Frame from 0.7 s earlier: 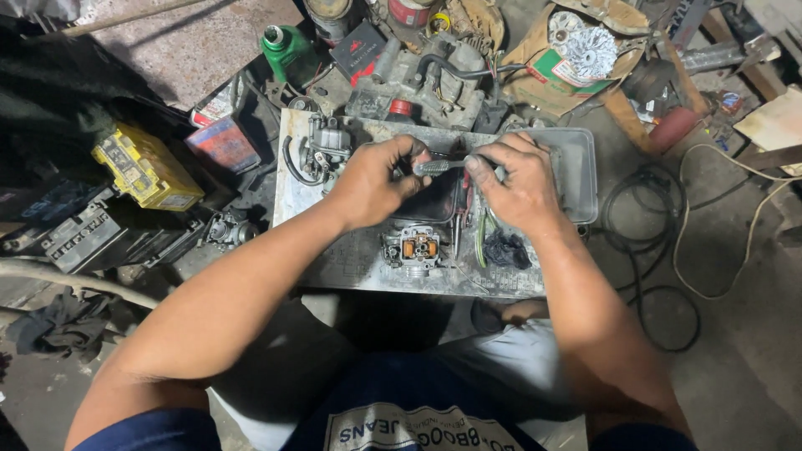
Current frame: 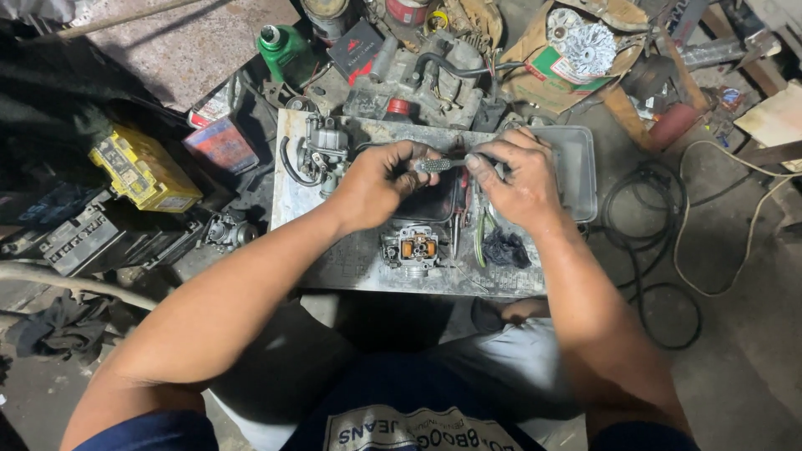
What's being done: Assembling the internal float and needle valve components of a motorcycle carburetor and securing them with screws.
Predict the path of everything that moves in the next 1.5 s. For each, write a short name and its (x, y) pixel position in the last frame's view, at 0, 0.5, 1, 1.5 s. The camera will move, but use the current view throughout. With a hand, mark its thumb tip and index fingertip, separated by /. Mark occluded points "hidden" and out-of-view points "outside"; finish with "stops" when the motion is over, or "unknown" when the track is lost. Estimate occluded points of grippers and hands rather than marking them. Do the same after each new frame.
left hand: (427, 179)/(437, 163) (420, 159)/(429, 140) (415, 149)/(422, 140) (417, 157)/(416, 150)

